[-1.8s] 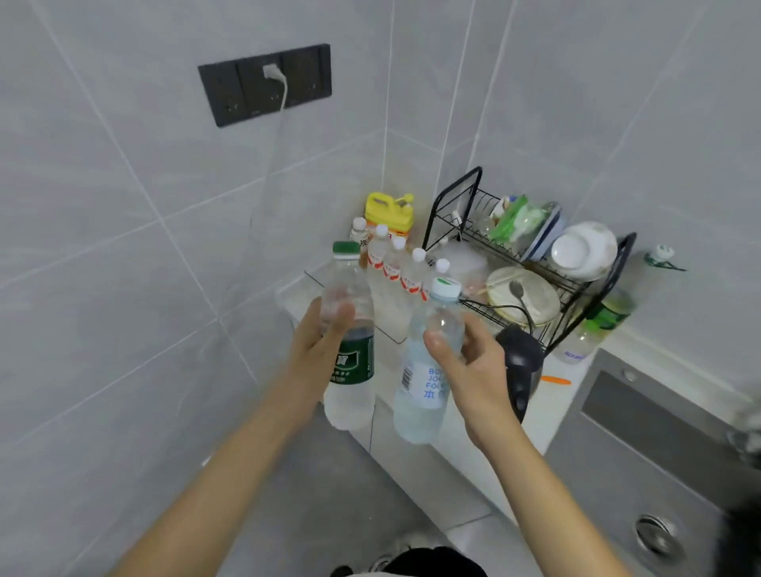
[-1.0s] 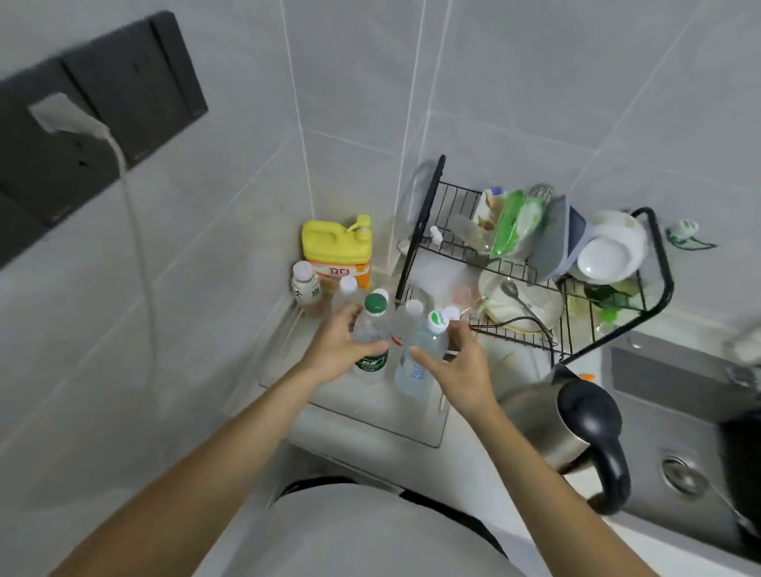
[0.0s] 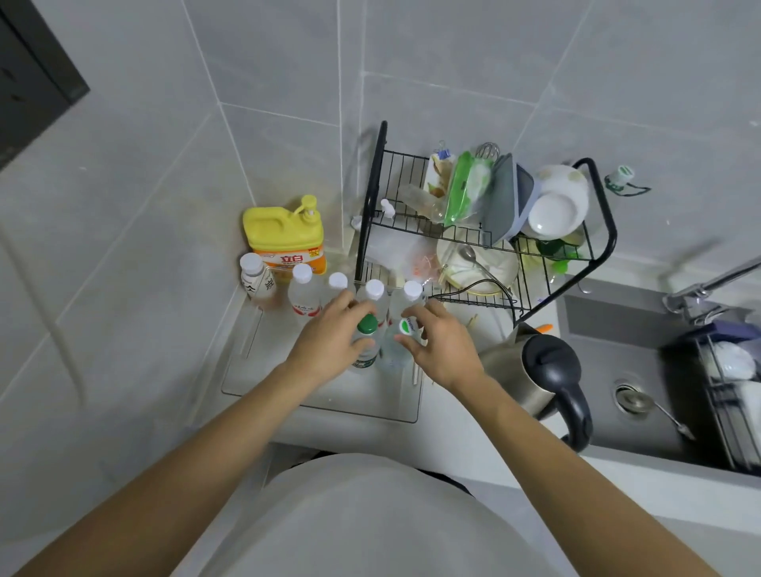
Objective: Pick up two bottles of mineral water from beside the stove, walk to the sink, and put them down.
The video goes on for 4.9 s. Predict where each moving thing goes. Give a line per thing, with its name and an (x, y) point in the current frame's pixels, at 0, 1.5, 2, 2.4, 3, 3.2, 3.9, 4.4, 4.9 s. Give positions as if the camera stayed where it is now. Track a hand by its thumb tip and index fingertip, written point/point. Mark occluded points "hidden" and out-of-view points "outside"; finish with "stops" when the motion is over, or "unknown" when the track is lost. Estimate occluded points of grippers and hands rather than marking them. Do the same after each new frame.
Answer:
left hand: (370, 341)/(370, 314) (371, 337)/(369, 319) (419, 287)/(406, 243) (662, 362)/(678, 301) outside unknown
right hand: (397, 335)/(405, 318) (398, 338)/(410, 323) (450, 317)/(464, 283) (673, 393)/(731, 357) outside unknown

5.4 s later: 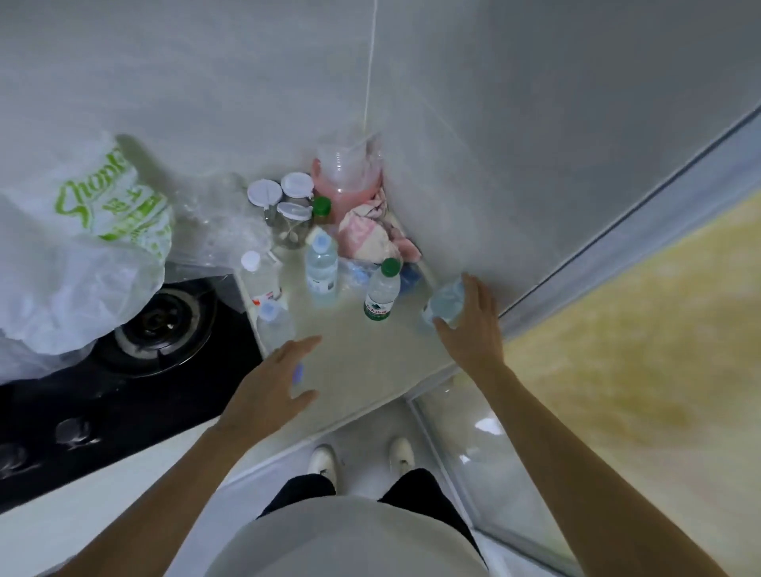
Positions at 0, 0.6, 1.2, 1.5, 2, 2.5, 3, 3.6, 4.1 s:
clear water bottle with bright blue cap: (294, 374) (294, 383) outside hidden hidden hidden hidden hidden hidden
pale blue Bonjour Forêt water bottle: (445, 303) (432, 310) (163, 489) outside hidden hidden hidden hidden hidden
left hand: (317, 396)/(319, 340) (320, 395)/(297, 373) outside unknown
right hand: (435, 322)/(465, 280) (425, 324)/(442, 295) (110, 566)/(90, 488) unknown

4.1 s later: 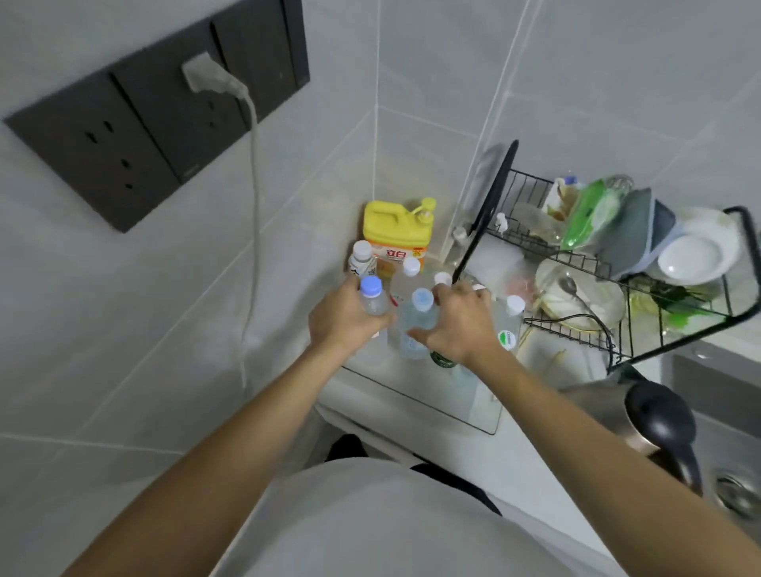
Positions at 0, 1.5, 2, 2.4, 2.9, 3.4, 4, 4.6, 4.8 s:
clear water bottle with bright blue cap: (372, 312) (389, 316) (389, 317) (390, 317) (394, 314) (394, 314) hidden hidden hidden
left hand: (396, 314)/(370, 296) (395, 309)/(390, 299) (397, 308)/(393, 299) (395, 309)/(392, 300) (412, 289)/(406, 258) (568, 322)/(581, 265) outside unknown
right hand: (406, 330)/(435, 308) (425, 318)/(432, 304) (428, 320)/(430, 303) (429, 320)/(433, 304) (445, 302)/(460, 270) (616, 353)/(654, 317) unknown

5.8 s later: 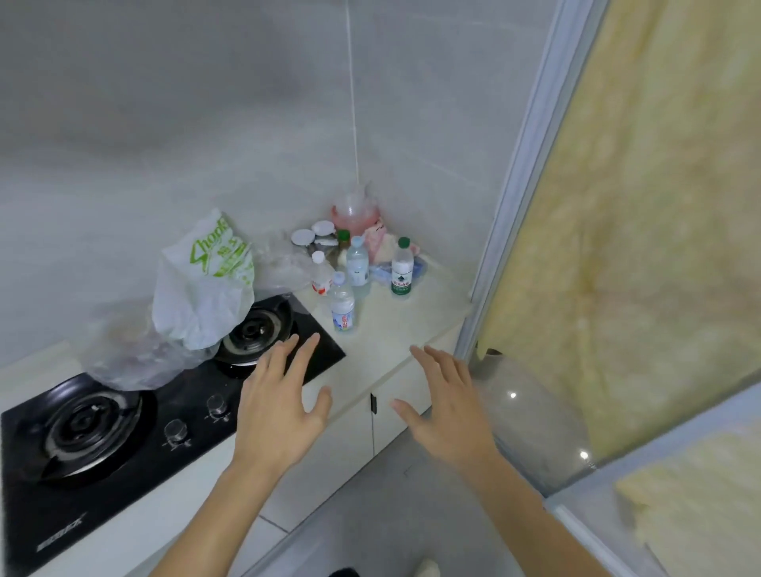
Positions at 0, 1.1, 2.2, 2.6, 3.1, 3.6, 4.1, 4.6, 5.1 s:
lavender-capped water bottle with red and blue label: (341, 302) (339, 305) (230, 527) hidden hidden hidden hidden hidden hidden
green-capped Nongfu Spring bottle with white and green label: (402, 267) (401, 264) (261, 401) outside hidden hidden hidden hidden hidden
left hand: (325, 387)/(313, 336) (360, 305)/(340, 291) (238, 486)/(191, 509) unknown
right hand: (392, 396)/(414, 347) (399, 272)/(398, 258) (252, 407)/(228, 379) outside unknown

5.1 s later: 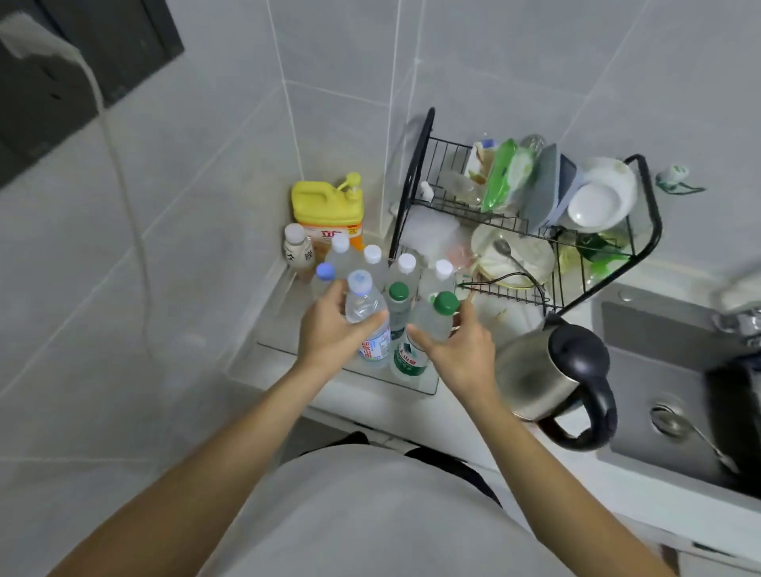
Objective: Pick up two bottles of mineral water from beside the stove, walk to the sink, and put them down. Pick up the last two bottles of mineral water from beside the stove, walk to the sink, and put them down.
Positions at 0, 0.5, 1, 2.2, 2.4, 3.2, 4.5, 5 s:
lavender-capped water bottle with red and blue label: (367, 318) (386, 341) (385, 344) (384, 343) (378, 340) stops
green-capped Nongfu Spring bottle with white and green label: (423, 337) (421, 351) (417, 352) (418, 352) (415, 358) stops
left hand: (384, 314)/(366, 293) (398, 355)/(385, 326) (391, 338)/(394, 318) (393, 343)/(390, 322) (404, 326)/(391, 301) (601, 353)/(616, 291) unknown
right hand: (409, 326)/(444, 319) (400, 357)/(429, 337) (410, 338)/(431, 335) (414, 347)/(426, 331) (417, 343)/(432, 310) (620, 371)/(682, 342) unknown

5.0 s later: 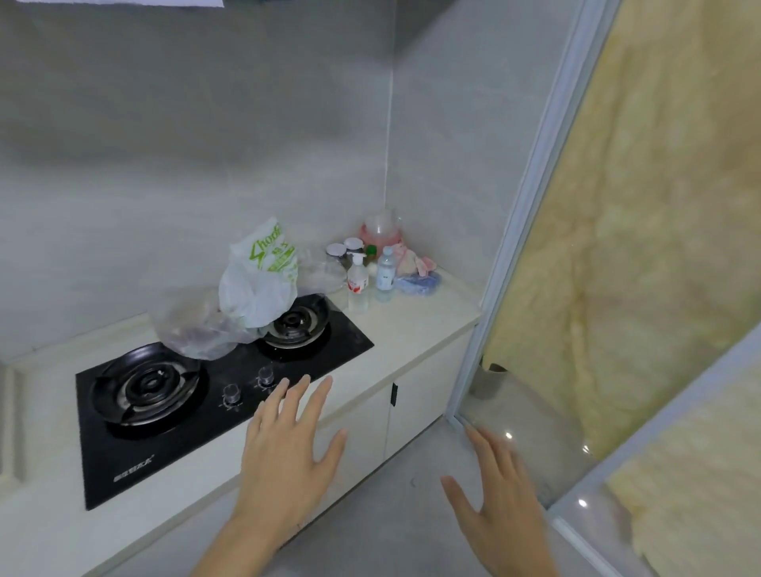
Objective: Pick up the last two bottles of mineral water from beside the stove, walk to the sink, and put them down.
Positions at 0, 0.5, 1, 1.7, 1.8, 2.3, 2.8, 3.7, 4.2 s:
white-capped water bottle with red and white label: (357, 281) (357, 281) (356, 273) (365, 290) (364, 291) (344, 297) (241, 487) hidden hidden
pale blue Bonjour Forêt water bottle: (385, 272) (385, 272) (387, 265) (385, 277) (386, 281) (360, 275) (239, 410) hidden hidden
left hand: (344, 428)/(328, 381) (373, 307)/(353, 286) (373, 272)/(347, 260) (384, 286)/(363, 276) (380, 286)/(363, 279) (354, 267)/(337, 281) (232, 410)/(191, 463) unknown
right hand: (445, 477)/(466, 427) (414, 302)/(420, 277) (394, 263)/(400, 251) (387, 273)/(386, 265) (389, 273)/(387, 267) (370, 261)/(356, 255) (257, 383)/(221, 390) unknown

